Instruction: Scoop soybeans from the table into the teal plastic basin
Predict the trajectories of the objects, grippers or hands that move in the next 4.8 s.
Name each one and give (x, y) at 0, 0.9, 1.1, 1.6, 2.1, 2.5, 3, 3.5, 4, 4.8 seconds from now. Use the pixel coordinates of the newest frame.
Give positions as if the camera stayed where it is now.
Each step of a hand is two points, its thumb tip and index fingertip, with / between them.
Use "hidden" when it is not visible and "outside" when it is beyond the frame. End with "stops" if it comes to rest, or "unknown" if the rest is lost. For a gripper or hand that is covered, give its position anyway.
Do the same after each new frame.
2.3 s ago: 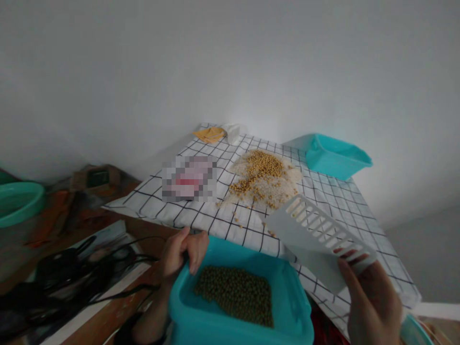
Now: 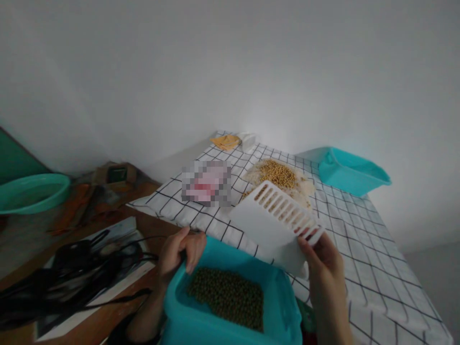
white slotted plastic scraper: (277, 224) (297, 199) (299, 198) (305, 202) (341, 243) (341, 249) (430, 278) (379, 300) (370, 281) (331, 259)
teal plastic basin with soybeans: (232, 299) (231, 291) (237, 293) (246, 299) (255, 305) (251, 308) (263, 316) (282, 325) (264, 322) (246, 312)
loose yellow soybeans: (275, 176) (264, 174) (265, 174) (268, 177) (274, 179) stops
right hand: (302, 237)/(301, 229) (315, 211)/(318, 222) (318, 207)/(321, 218) (325, 218)/(326, 219) (361, 269)/(364, 269) (360, 277)/(363, 278) (445, 316)/(456, 324) (416, 342)/(419, 337) (399, 320)/(401, 316) (359, 277)/(363, 274)

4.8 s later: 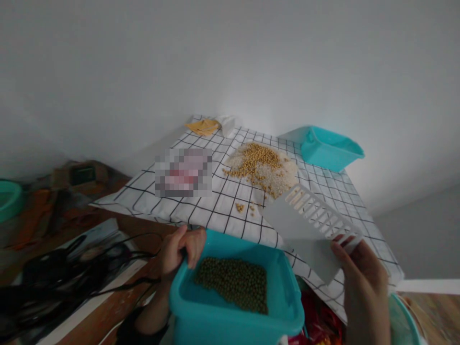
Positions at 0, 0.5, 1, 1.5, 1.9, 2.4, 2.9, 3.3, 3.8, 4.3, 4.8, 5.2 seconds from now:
white slotted plastic scraper: (312, 230) (301, 211) (274, 220) (307, 186) (268, 165) (264, 163) (255, 160) (250, 163) (244, 168) (242, 174) (258, 169) (275, 198)
teal plastic basin with soybeans: (236, 289) (228, 287) (226, 285) (223, 274) (223, 266) (224, 266) (224, 268) (223, 272) (215, 273) (216, 275) (219, 278) (220, 281)
loose yellow soybeans: (257, 163) (256, 162) (257, 162) (256, 162) (254, 179) (254, 181) (252, 181) (252, 185) (249, 187) (256, 155) stops
left hand: (185, 226)/(190, 273) (175, 225)/(179, 271) (172, 224)/(177, 270) (172, 223)/(179, 270) (173, 222)/(175, 269) (172, 221)/(176, 266) (174, 222)/(177, 267) (174, 223)/(176, 267) (165, 221)/(164, 264) (165, 221)/(167, 266) stops
right hand: (335, 241)/(339, 238) (319, 225)/(322, 222) (299, 217)/(299, 208) (323, 196)/(325, 194) (285, 171)/(286, 170) (282, 171)/(282, 165) (274, 167)/(273, 160) (269, 167)/(268, 158) (264, 169)/(264, 164) (259, 171)/(259, 168) (280, 174)/(281, 166) (297, 206)/(296, 201)

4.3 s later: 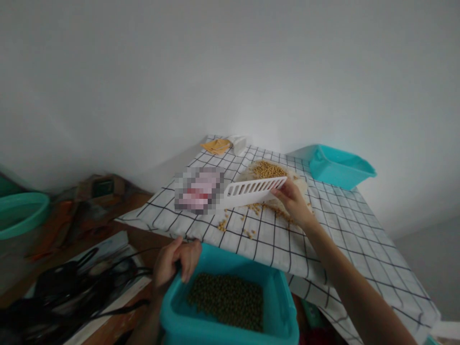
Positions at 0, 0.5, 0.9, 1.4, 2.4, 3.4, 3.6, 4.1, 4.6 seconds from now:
white slotted plastic scraper: (254, 192) (270, 187) (287, 217) (283, 212) (320, 210) (325, 230) (322, 225) (301, 206) (304, 206)
teal plastic basin with soybeans: (229, 299) (232, 302) (234, 306) (228, 306) (224, 309) (242, 306) (243, 302) (242, 303) (240, 309)
loose yellow soybeans: (267, 173) (265, 178) (267, 177) (266, 174) (267, 179) (272, 182) (272, 179) (267, 178) (268, 179)
left hand: (182, 238)/(182, 286) (183, 238)/(185, 285) (183, 240)/(184, 285) (177, 238)/(178, 285) (177, 239)/(177, 289) (194, 239)/(197, 288) (197, 240)/(199, 289) (197, 239)/(197, 290) (194, 237)/(196, 286)
right hand: (271, 190)/(270, 186) (292, 194)/(293, 185) (310, 226)/(309, 221) (303, 223)/(303, 216) (341, 226)/(346, 226) (346, 247)/(350, 241) (342, 235)/(343, 233) (319, 219)/(321, 217) (326, 222)/(329, 220)

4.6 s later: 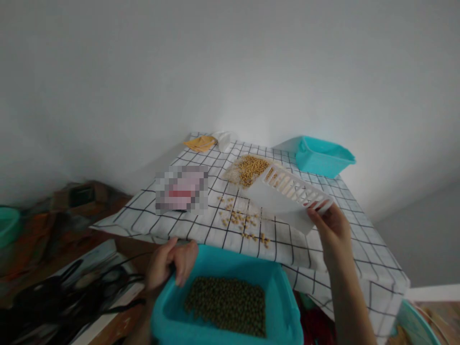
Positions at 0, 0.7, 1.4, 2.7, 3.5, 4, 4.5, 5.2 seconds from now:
white slotted plastic scraper: (288, 196) (323, 250) (319, 253) (291, 237) (250, 235) (312, 240) stops
teal plastic basin with soybeans: (227, 302) (224, 303) (225, 304) (211, 301) (203, 302) (226, 307) stops
left hand: (177, 237)/(180, 286) (172, 237)/(173, 285) (172, 237)/(175, 287) (157, 236)/(161, 283) (150, 236)/(155, 283) (173, 237)/(177, 287) (180, 239)/(182, 289) (178, 238)/(181, 287)
right hand: (308, 210)/(311, 208) (349, 267)/(347, 264) (343, 269)/(339, 257) (311, 247)/(312, 246) (276, 237)/(275, 227) (334, 249)/(340, 251) (336, 253)/(342, 254) (335, 250)/(341, 250)

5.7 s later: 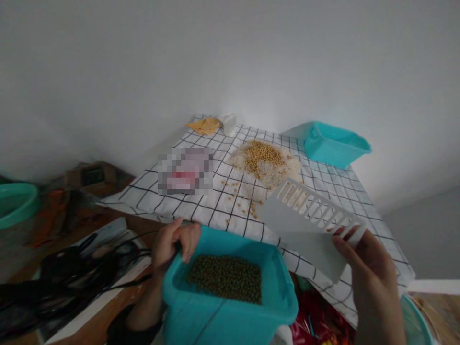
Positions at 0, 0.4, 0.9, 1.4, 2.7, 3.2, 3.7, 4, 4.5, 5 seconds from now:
white slotted plastic scraper: (312, 225) (297, 217) (321, 236) (308, 228) (302, 216) (295, 220) (285, 218) (291, 215) (303, 215) (290, 209)
teal plastic basin with soybeans: (229, 286) (230, 286) (229, 286) (230, 285) (228, 282) (227, 282) (225, 282) (223, 282) (224, 282) (222, 278)
right hand: (334, 235)/(338, 233) (320, 229)/(321, 223) (347, 245)/(351, 243) (335, 235)/(337, 233) (322, 229)/(323, 227) (317, 231)/(318, 225) (306, 229)/(306, 226) (314, 228)/(315, 224) (322, 228)/(324, 226) (310, 218)/(313, 217)

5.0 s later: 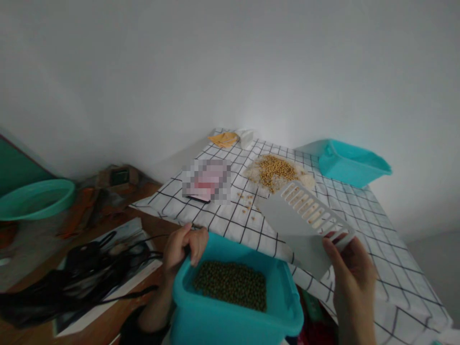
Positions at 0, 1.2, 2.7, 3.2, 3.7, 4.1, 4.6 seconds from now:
white slotted plastic scraper: (305, 226) (297, 226) (302, 224) (294, 221) (285, 217) (293, 219) (302, 220)
teal plastic basin with soybeans: (236, 290) (237, 288) (238, 286) (238, 285) (231, 284) stops
left hand: (192, 222)/(205, 241) (192, 223)/(194, 266) (191, 225)/(193, 266) stops
right hand: (327, 239)/(329, 237) (317, 241)/(319, 237) (320, 235)/(322, 232) (314, 234)/(314, 231) (306, 227)/(306, 219) (313, 227)/(313, 223) (319, 229)/(320, 227)

